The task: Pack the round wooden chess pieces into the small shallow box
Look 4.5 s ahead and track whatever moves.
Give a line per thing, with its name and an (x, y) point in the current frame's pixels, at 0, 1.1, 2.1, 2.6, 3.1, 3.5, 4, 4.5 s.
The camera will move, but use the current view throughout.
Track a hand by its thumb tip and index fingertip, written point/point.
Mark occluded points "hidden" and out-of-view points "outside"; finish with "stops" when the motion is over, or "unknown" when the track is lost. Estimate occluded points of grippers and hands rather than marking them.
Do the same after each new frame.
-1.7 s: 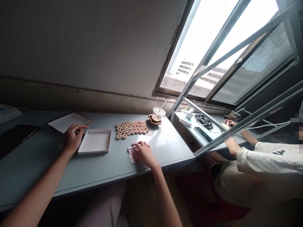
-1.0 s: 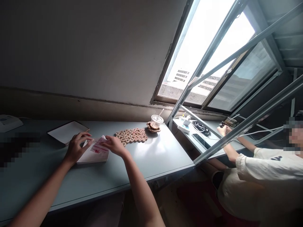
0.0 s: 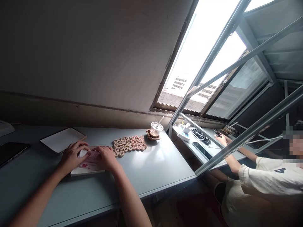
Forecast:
black smartphone: (10, 154) (10, 154) (10, 154) (10, 154) (10, 154) outside outside outside
left hand: (89, 152)/(89, 151) (88, 153)/(90, 148) (118, 212)/(123, 208) unknown
right hand: (98, 156)/(93, 151) (102, 155)/(97, 148) (96, 157)/(90, 155) (98, 156)/(88, 156) (99, 156)/(89, 154) stops

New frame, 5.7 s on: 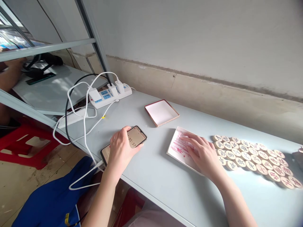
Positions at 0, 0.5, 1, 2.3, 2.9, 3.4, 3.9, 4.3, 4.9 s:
left hand: (139, 144)/(132, 128) (138, 143)/(134, 124) (138, 142)/(132, 128) (105, 164)/(106, 148) (98, 177)/(104, 163) (114, 173)/(117, 155) (96, 175)/(103, 162) (105, 176)/(111, 161) (108, 175)/(114, 161)

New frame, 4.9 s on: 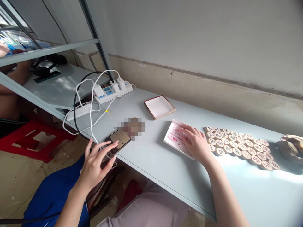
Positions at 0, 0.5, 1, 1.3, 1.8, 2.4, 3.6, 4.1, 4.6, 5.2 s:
folded paper chessboard with red print: (179, 137) (179, 137) (179, 136) (179, 136) (179, 136) (183, 137) (195, 155) (195, 155) (187, 150) (184, 151)
black smartphone: (124, 136) (124, 136) (124, 136) (124, 136) (124, 136) (123, 136) (123, 118) stops
round wooden chess piece: hidden hidden hidden hidden hidden hidden (212, 132) (189, 132) (174, 127) (174, 128)
left hand: (113, 157)/(118, 145) (114, 156)/(119, 145) (115, 156)/(120, 145) (115, 156)/(120, 145) (117, 155)/(121, 143) (119, 153)/(109, 131) (177, 123)/(179, 118) (180, 124)/(181, 126) (182, 131)/(183, 127) (180, 131)/(182, 128)
right hand: (185, 136)/(177, 131) (186, 136)/(177, 130) (185, 136)/(177, 131) (185, 136)/(177, 130) (185, 136)/(177, 130) (186, 133)/(178, 129) (216, 136)/(215, 134) (190, 131)/(190, 130) (178, 155)/(176, 144) (177, 164)/(176, 146)

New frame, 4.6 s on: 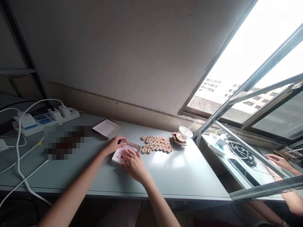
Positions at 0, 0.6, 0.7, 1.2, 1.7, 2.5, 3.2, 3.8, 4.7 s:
round wooden chess piece: (144, 138) (144, 138) (144, 138) (143, 137) (125, 144) (127, 143) (125, 144) (128, 145) (128, 145)
round wooden chess piece: hidden hidden hidden hidden hidden (145, 149) (131, 146) stops
round wooden chess piece: hidden hidden hidden hidden hidden hidden hidden (147, 152) (138, 149)
left hand: (126, 144)/(128, 141) (125, 144)/(126, 142) (125, 144)/(126, 142) (123, 143)/(125, 141) (125, 143)/(125, 141) (127, 144)/(127, 143) (128, 144)/(127, 143) (130, 145)/(129, 141) (132, 147)/(128, 144)
right hand: (122, 161)/(121, 154) (121, 168)/(120, 156) (128, 156)/(126, 147) (141, 138)/(142, 137) (127, 146)/(129, 142) (144, 152)/(143, 151) (131, 146)/(132, 146) (145, 153)/(145, 149) (136, 149)/(137, 146)

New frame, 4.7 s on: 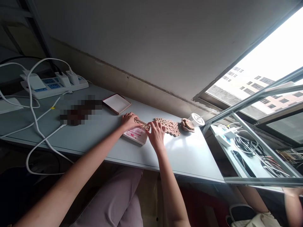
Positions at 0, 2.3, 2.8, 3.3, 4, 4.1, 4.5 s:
round wooden chess piece: hidden (158, 130) (158, 130) (158, 130) (137, 123) (134, 123) (131, 123)
left hand: (142, 125)/(138, 121) (133, 117)/(133, 116) (133, 116)/(133, 117) (134, 116)/(133, 117) (134, 117)/(134, 118) (135, 117)/(134, 119) (135, 123)/(135, 118)

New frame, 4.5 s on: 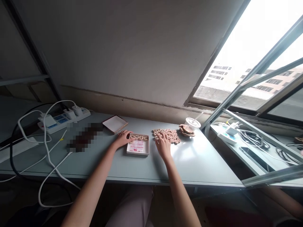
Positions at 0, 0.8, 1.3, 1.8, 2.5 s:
round wooden chess piece: (157, 138) (146, 138) (136, 139) (135, 140) hidden
round wooden chess piece: hidden hidden (161, 140) (162, 140) (142, 141)
right hand: (156, 139)/(154, 136) (146, 140)/(147, 139) (138, 140)/(137, 139) (162, 144)/(160, 142) (142, 142)/(140, 142)

